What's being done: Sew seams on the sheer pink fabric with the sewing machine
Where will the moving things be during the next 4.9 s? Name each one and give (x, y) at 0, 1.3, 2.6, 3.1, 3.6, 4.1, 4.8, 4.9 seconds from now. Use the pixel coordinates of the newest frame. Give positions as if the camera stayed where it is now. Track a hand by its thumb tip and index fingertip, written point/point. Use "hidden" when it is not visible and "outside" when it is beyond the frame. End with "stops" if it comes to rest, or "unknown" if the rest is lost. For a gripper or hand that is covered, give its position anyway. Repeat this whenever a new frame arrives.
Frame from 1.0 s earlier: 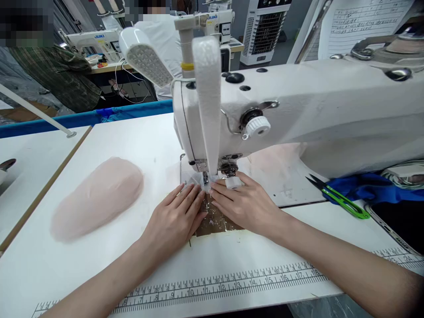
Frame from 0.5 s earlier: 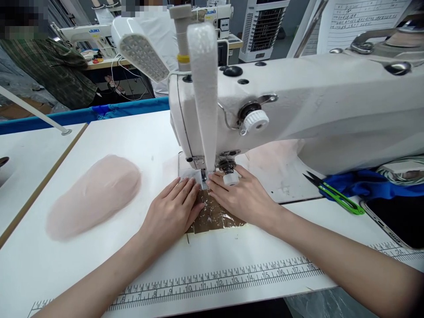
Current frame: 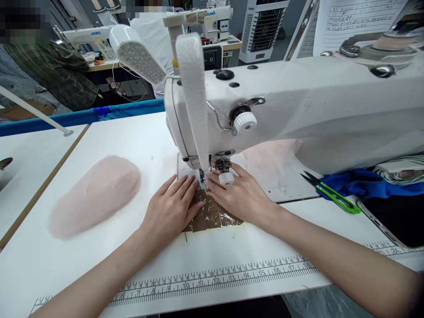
sheer pink fabric piece: (199, 178) (202, 227) (209, 230) (210, 229) (210, 231) (210, 230) (211, 222) (212, 222)
left hand: (203, 201)/(199, 181) (194, 199)/(189, 203) (206, 214)/(203, 220) (198, 208)/(203, 207) (197, 209)/(203, 203) (197, 210)/(201, 206) (201, 208)/(204, 199) (200, 210)/(208, 204)
right hand: (212, 190)/(210, 186) (205, 206)/(197, 188) (205, 207)/(207, 208) (210, 206)/(205, 202) (213, 210)/(203, 203) (211, 210)/(204, 208) (210, 194)/(209, 199) (209, 191)/(209, 196)

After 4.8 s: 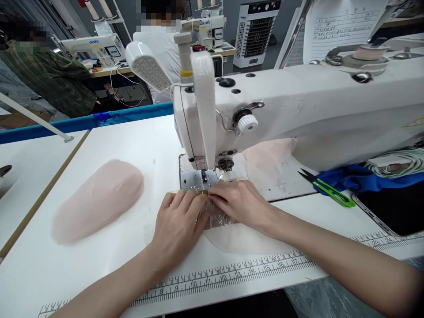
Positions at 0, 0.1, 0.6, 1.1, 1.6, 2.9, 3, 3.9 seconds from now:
sheer pink fabric piece: (215, 221) (216, 220) (214, 209) (214, 206) (214, 207) (214, 207) (213, 207) (211, 204)
left hand: (205, 207)/(207, 198) (204, 209)/(211, 203) (205, 201)/(213, 194) (207, 202)/(211, 190) (206, 204)/(211, 190) (207, 215)/(211, 192) (207, 214)/(210, 191) (207, 210)/(209, 187)
right hand: (213, 194)/(212, 198) (212, 191)/(212, 196) (218, 191)/(211, 187) (220, 188)/(213, 186) (218, 190)/(211, 185) (214, 192)/(212, 186) (213, 191)/(214, 185) (214, 189)/(215, 184)

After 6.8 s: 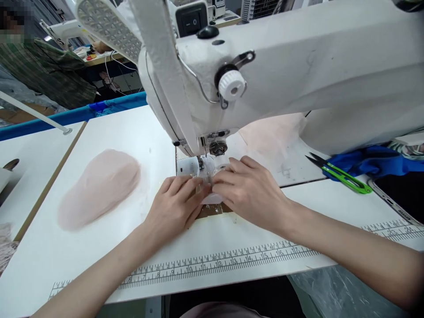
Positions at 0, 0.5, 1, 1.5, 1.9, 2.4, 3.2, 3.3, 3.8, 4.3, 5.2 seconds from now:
sheer pink fabric piece: (209, 186) (206, 181) (206, 180) (205, 175) (204, 176) (203, 174) (200, 170) (200, 169) (203, 169) (198, 184) (203, 179)
left hand: (202, 196)/(209, 187) (199, 197)/(207, 187) (198, 189)/(207, 180) (195, 184)/(204, 176) (194, 188)/(204, 179) (192, 181)/(203, 175) (191, 175)/(200, 172) (192, 175)/(200, 171) (196, 185)/(201, 175) (188, 180)/(187, 168) (203, 193)/(203, 174)
right hand: (222, 183)/(223, 193) (223, 184)/(216, 194) (222, 180)/(216, 189) (221, 172)/(210, 177) (219, 176)/(209, 181) (220, 173)/(209, 178) (222, 168)/(214, 177) (223, 169)/(214, 178) (204, 187)/(211, 165) (236, 172)/(216, 174) (221, 179)/(210, 177)

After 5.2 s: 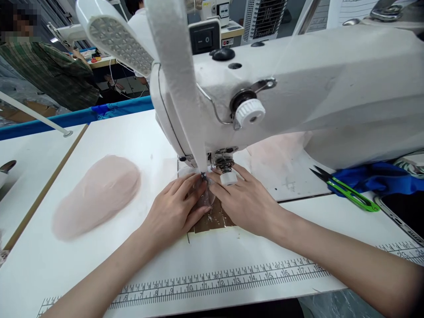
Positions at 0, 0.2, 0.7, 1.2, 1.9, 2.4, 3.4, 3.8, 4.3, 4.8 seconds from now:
sheer pink fabric piece: (205, 191) (206, 190) (204, 188) (203, 186) (203, 185) (203, 182) (206, 189) (205, 188) (205, 186) (204, 183)
left hand: (205, 205)/(206, 185) (213, 211)/(207, 185) (213, 212)/(207, 184) (205, 215)/(206, 193) (199, 191)/(204, 182) (202, 182)/(203, 179) (199, 206)/(208, 193) (199, 207)/(208, 193) (200, 205)/(208, 191) (199, 202)/(208, 190)
right hand: (224, 191)/(213, 188) (221, 190)/(211, 179) (223, 188)/(214, 183) (223, 190)/(209, 186) (211, 181)/(211, 184) (211, 178)/(209, 179) (221, 195)/(211, 199) (220, 196)/(211, 199) (221, 195)/(210, 198) (221, 190)/(211, 194)

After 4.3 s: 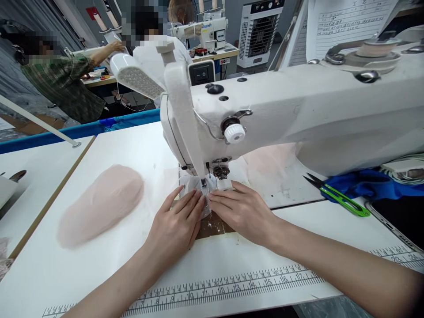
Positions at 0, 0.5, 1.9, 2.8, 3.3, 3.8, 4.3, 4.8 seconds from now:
sheer pink fabric piece: (205, 193) (204, 190) (200, 186) (187, 175) (183, 243) (189, 243) (192, 241) (192, 237)
left hand: (200, 211)/(208, 198) (200, 208)/(208, 197) (201, 208)/(204, 195) (188, 191)/(190, 181) (172, 216)/(170, 228) (174, 197)/(174, 206) (177, 193)/(178, 200) (179, 193)/(177, 200)
right hand: (220, 201)/(210, 205) (220, 196)/(210, 200) (209, 198)/(208, 192) (214, 196)/(211, 189) (200, 245)/(205, 249) (199, 228)/(200, 231) (202, 221)/(206, 227) (203, 217)/(202, 227)

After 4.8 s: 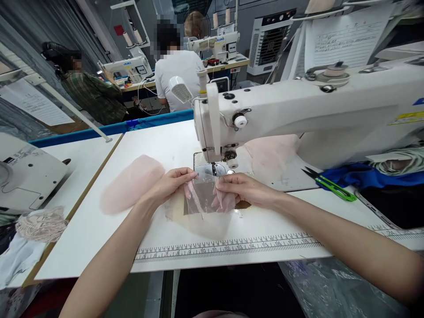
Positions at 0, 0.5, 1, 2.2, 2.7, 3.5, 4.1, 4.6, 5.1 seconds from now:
sheer pink fabric piece: (207, 205) (201, 214) (116, 200) (136, 181) stops
sheer pink fabric piece: hidden hidden hidden (266, 159) (241, 206) (242, 219) (223, 215) (220, 207) (223, 206)
left hand: (197, 173)/(195, 181) (202, 184)/(200, 190) (91, 174)/(101, 179) (178, 192)/(177, 190) (251, 223)/(241, 210) (233, 205)/(229, 220) (225, 192)/(217, 196) (213, 187)/(216, 188) (216, 188)/(221, 190)
right hand: (217, 185)/(216, 195) (204, 189)/(204, 201) (136, 170)/(139, 178) (272, 177)/(260, 178) (235, 205)/(251, 217) (230, 184)/(250, 205) (225, 194)/(228, 200) (224, 187)/(226, 190) (226, 186)/(223, 185)

